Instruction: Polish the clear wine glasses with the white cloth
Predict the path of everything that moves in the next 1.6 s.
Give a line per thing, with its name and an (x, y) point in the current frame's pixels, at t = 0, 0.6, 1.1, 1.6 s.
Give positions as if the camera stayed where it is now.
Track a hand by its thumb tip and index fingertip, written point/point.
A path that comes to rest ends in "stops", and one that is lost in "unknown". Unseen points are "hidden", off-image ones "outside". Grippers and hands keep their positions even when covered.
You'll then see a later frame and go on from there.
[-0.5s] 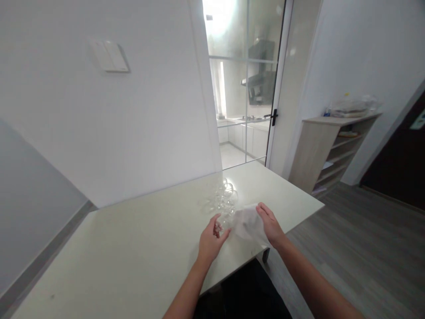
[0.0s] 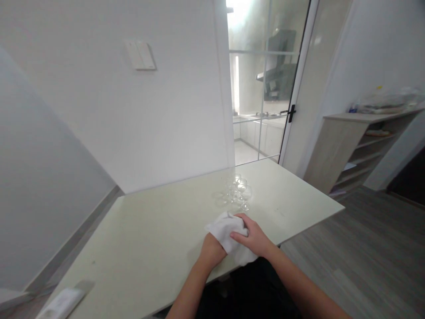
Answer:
white cloth: (229, 234) (241, 231) stops
clear wine glass: (228, 222) (231, 238) stops
left hand: (233, 239)/(234, 224) (231, 243)/(234, 240) (234, 245)/(232, 250) (236, 242)/(232, 242)
right hand: (232, 237)/(233, 219) (241, 228)/(241, 221) (238, 231)/(240, 223) (241, 224)/(240, 224)

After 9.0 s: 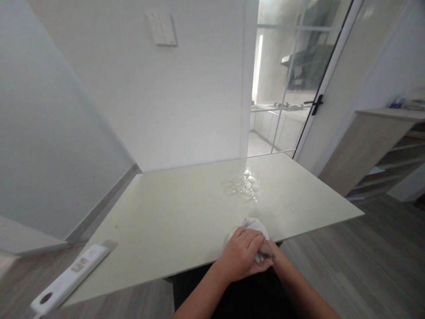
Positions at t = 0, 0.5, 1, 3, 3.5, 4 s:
clear wine glass: (262, 252) (211, 205) (193, 189) stops
clear wine glass: hidden hidden hidden (244, 227) (242, 225) (197, 199)
left hand: (271, 266)/(271, 242) (220, 197)/(207, 191) (201, 185)/(191, 180) (248, 232)/(253, 211) (245, 227)/(244, 226) (201, 203)/(202, 203)

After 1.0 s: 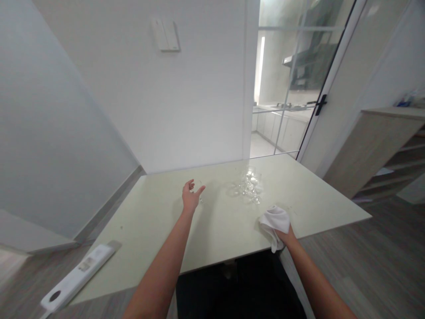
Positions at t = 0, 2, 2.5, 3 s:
clear wine glass: hidden (246, 228) (244, 227) (200, 200)
left hand: (204, 186)/(194, 181) (251, 234)/(256, 213) (248, 229)/(246, 228) (204, 204)/(205, 204)

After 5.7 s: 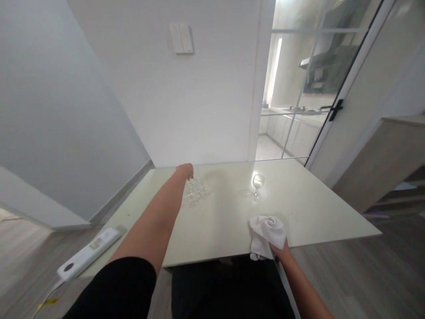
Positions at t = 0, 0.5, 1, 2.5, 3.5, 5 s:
white cloth: hidden (266, 234) (267, 235) (267, 235) (258, 229) (271, 228)
clear wine glass: (258, 183) (258, 183) (258, 184) (202, 195) (204, 194) (205, 197)

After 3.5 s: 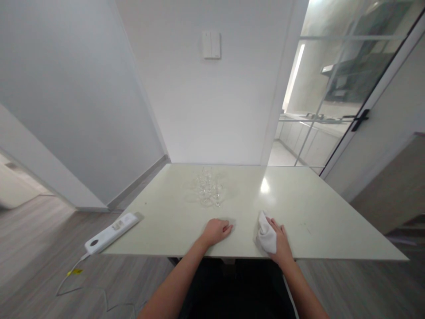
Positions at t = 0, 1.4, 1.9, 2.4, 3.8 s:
white cloth: (266, 234) (280, 235) (273, 237) (264, 239) (259, 256)
clear wine glass: (216, 192) (217, 195) (238, 205) (248, 229) (242, 240)
left hand: (231, 227)/(224, 234) (221, 202)/(213, 199) (239, 214)/(236, 210) (246, 235)/(248, 231) (240, 254)/(247, 248)
right hand: (265, 240)/(264, 221) (284, 231)/(278, 225) unknown

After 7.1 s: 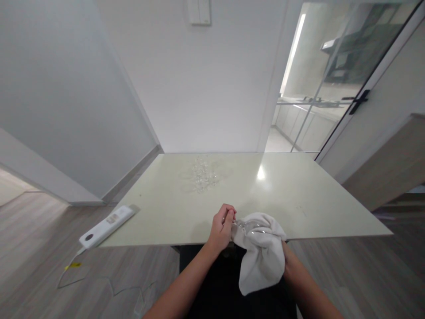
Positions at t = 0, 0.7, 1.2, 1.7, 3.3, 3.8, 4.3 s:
white cloth: (263, 253) (268, 244) (258, 230) hidden (269, 223) (270, 230) (272, 237)
clear wine glass: (251, 230) (251, 225) (270, 208) (247, 226) (226, 204) (258, 239) (245, 223)
left hand: (232, 211)/(235, 216) (232, 211)/(234, 216) (247, 230)/(246, 226) (247, 227)/(247, 207) (231, 202)/(219, 194) (270, 257)/(270, 230) (258, 235)/(245, 207)
right hand: (256, 232)/(255, 221) (256, 218)/(255, 209) (254, 219)/(253, 216) unknown

